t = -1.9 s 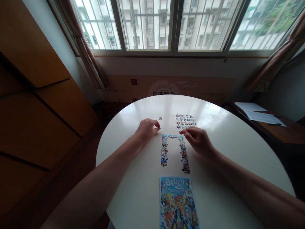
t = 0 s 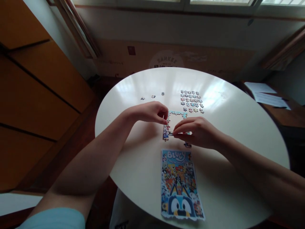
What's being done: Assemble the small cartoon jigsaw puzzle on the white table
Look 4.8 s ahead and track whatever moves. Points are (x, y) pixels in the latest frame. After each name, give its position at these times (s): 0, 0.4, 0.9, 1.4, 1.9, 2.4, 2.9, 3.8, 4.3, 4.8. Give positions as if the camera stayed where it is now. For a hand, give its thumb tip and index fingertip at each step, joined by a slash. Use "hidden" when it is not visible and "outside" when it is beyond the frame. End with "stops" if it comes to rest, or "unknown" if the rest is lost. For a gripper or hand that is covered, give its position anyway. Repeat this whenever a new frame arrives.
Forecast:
jigsaw corner piece: (172, 134) (170, 140) (165, 143) stops
left hand: (167, 125)/(164, 123) (164, 133)/(158, 127) (164, 136)/(158, 127) (165, 136)/(158, 127) (164, 136)/(158, 127) (165, 131)/(156, 123) (163, 115)/(166, 115) (162, 114)/(167, 114) (161, 93)/(160, 99) (118, 68)/(131, 78)
right hand: (176, 136)/(173, 139) (174, 141)/(172, 144) (168, 147)/(166, 148) (169, 147)/(168, 146) (175, 142)/(168, 145) (190, 116)/(186, 118) (189, 117)/(183, 119) (190, 117)/(184, 118) (195, 108)/(189, 109) (198, 103)/(192, 103)

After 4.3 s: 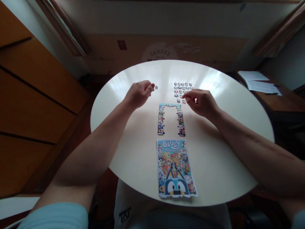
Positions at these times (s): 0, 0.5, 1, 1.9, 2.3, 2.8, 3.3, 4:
dark jigsaw edge piece: (134, 92) (134, 92) (134, 92) (134, 92) (133, 92) (136, 94) (135, 94) (131, 72)
left hand: (153, 85)/(153, 92) (105, 61)/(121, 72) (116, 71)/(122, 75) (132, 94)/(134, 93) (132, 94)/(133, 94) (134, 94)/(136, 92) (133, 94)/(135, 93) (133, 80)/(132, 80)
right hand: (187, 98)/(182, 99) (190, 93)/(184, 94) (191, 92)/(186, 93) (193, 91)/(188, 92) (193, 91)/(188, 91) (195, 91)/(190, 92) (194, 91)/(189, 92) (186, 97)/(180, 99)

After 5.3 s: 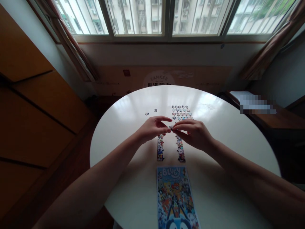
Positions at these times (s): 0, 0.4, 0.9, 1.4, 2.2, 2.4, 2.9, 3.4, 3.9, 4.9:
dark jigsaw edge piece: (171, 128) (170, 133) (172, 136) (172, 139) (173, 143) (177, 150) (180, 158) stops
left hand: (172, 131)/(172, 122) (169, 132)/(167, 134) (171, 137)/(169, 139) (171, 141)/(169, 141) (174, 142)/(172, 143) (178, 148)/(176, 149) (177, 155)/(177, 158) stops
right hand: (175, 132)/(173, 132) (174, 136)/(173, 131) (175, 139)/(173, 131) (176, 141)/(171, 130) (179, 143)/(174, 139) (187, 149)/(187, 150) (186, 155)/(197, 155) (185, 155)/(194, 155) stops

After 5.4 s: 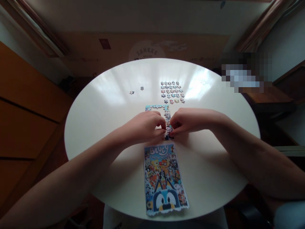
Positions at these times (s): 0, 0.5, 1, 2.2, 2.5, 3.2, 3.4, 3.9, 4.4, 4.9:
black jigsaw edge piece: (142, 88) (142, 88) (142, 88) (142, 88) (142, 88) (142, 88) (143, 88) (144, 88) (156, 119) (158, 122)
left hand: (163, 132)/(165, 134) (167, 136)/(163, 136) (156, 105)/(148, 111) (132, 85)/(129, 94) (118, 83)/(121, 90) (137, 88)/(133, 88) (142, 88)/(137, 90) (142, 90)/(142, 90) (154, 117)/(154, 119) (156, 122)/(156, 122)
right hand: (172, 136)/(179, 134) (171, 135)/(179, 133) (171, 136)/(180, 132) (168, 131)/(185, 126) (165, 107)/(183, 112) (174, 93)/(180, 109) (176, 91)/(181, 107) (175, 91)/(182, 107) (167, 103)/(176, 113) (165, 123)/(162, 123)

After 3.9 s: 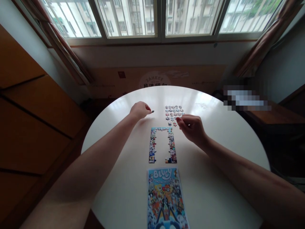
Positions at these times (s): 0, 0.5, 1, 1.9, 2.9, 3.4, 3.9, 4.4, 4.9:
black jigsaw edge piece: (152, 111) (162, 141) (163, 145) (164, 151) (162, 162) stops
left hand: (151, 113)/(151, 113) (160, 139)/(160, 141) (162, 144)/(162, 144) (163, 148)/(162, 151) (161, 156)/(157, 155) (161, 160)/(157, 157) (160, 159)/(156, 156) (160, 160)/(155, 156) (150, 131)/(145, 130)
right hand: (178, 118)/(185, 131) (172, 127)/(180, 136) (170, 145)/(168, 145) (168, 149)/(168, 150) (169, 156)/(168, 158) (168, 158)/(173, 155) (169, 160)/(174, 157) (167, 160)/(173, 157) (167, 160)/(171, 158)

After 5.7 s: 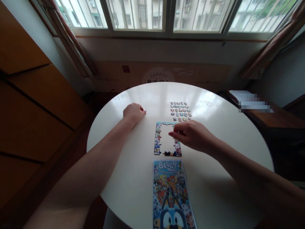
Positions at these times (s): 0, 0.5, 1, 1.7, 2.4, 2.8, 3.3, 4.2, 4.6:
multicolored jigsaw edge piece: hidden (150, 106) (170, 118) (168, 125) (169, 129) stops
left hand: (145, 111)/(143, 112) (149, 106)/(150, 107) (167, 118)/(170, 119) (167, 125)/(169, 124) (168, 129)/(169, 126) (168, 130)/(167, 127) (168, 126)/(167, 129) (169, 129)/(167, 132) (170, 130)/(167, 132)
right hand: (170, 134)/(181, 138) (172, 126)/(172, 128) (172, 124)/(171, 123) (171, 129)/(170, 128) (172, 131)/(170, 129) (172, 132)/(172, 129) (173, 130)/(168, 114) (172, 133)/(169, 129) (173, 132)/(170, 131)

